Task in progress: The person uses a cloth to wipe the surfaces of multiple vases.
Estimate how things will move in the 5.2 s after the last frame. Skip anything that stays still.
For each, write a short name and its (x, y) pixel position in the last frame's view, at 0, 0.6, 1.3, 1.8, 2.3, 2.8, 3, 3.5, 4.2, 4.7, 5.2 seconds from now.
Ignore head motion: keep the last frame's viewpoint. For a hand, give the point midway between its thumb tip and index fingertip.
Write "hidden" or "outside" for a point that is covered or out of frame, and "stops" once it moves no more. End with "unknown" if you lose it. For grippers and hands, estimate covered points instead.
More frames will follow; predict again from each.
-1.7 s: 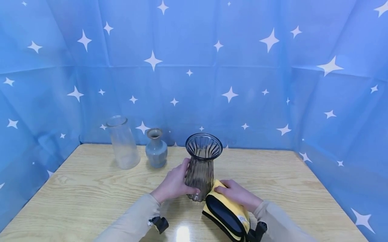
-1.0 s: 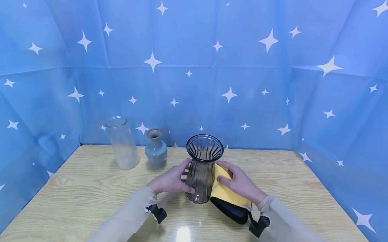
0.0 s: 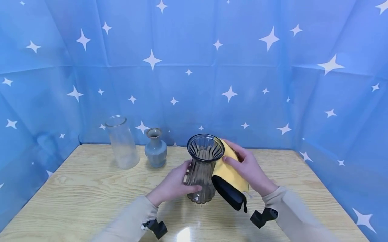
yellow and black cloth: (229, 176) (226, 197) (229, 208) (227, 199) (225, 179) (225, 185) (227, 195) (230, 208) (229, 200) (222, 184) (221, 175)
right hand: (227, 148) (220, 169) (220, 190) (219, 170) (222, 151) (219, 162) (218, 173) (218, 189) (217, 175) (219, 158) (222, 148)

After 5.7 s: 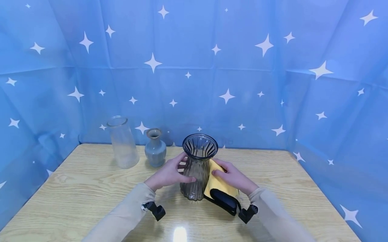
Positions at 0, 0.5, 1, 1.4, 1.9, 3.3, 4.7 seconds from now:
yellow and black cloth: (221, 188) (225, 197) (225, 198) (224, 196) (222, 177) (227, 199) (217, 174)
right hand: (214, 166) (212, 177) (216, 175) (211, 174) (220, 150) (215, 178) (214, 150)

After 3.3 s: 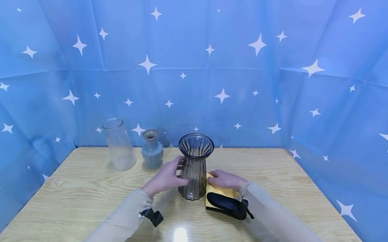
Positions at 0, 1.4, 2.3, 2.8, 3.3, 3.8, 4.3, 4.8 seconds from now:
yellow and black cloth: (224, 198) (213, 173) (218, 185) (221, 195) (221, 198) (217, 185) (217, 172) (218, 184)
right hand: (212, 177) (210, 150) (207, 164) (208, 176) (208, 176) (211, 164) (220, 145) (212, 160)

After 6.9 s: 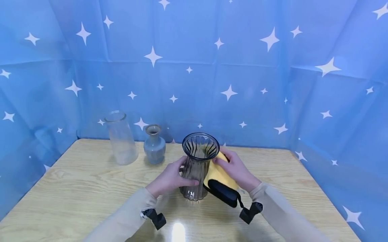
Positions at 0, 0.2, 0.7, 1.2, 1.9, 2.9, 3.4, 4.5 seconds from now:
yellow and black cloth: (221, 180) (221, 174) (220, 171) (222, 182) (227, 192) (221, 193) (222, 169) (227, 196)
right hand: (215, 155) (221, 145) (222, 143) (215, 155) (207, 170) (211, 169) (222, 143) (213, 168)

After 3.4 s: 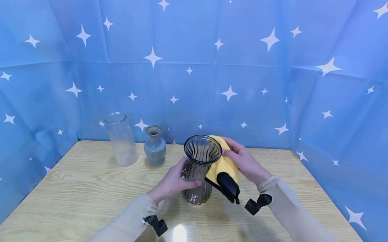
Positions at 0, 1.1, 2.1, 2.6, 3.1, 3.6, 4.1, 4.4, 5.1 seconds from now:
dark ribbed glass vase: (199, 169) (200, 169) (199, 168) (199, 170) (200, 170) (200, 170) (200, 170) (200, 170) (201, 156)
yellow and black cloth: (223, 170) (228, 197) (228, 201) (224, 187) (222, 176) (224, 182) (228, 189) (228, 190) (245, 197)
left hand: (204, 171) (204, 169) (200, 174) (204, 171) (205, 169) (205, 171) (205, 172) (205, 172) (204, 156)
right hand: (222, 144) (214, 169) (215, 178) (214, 163) (219, 146) (213, 152) (210, 169) (208, 175) (231, 173)

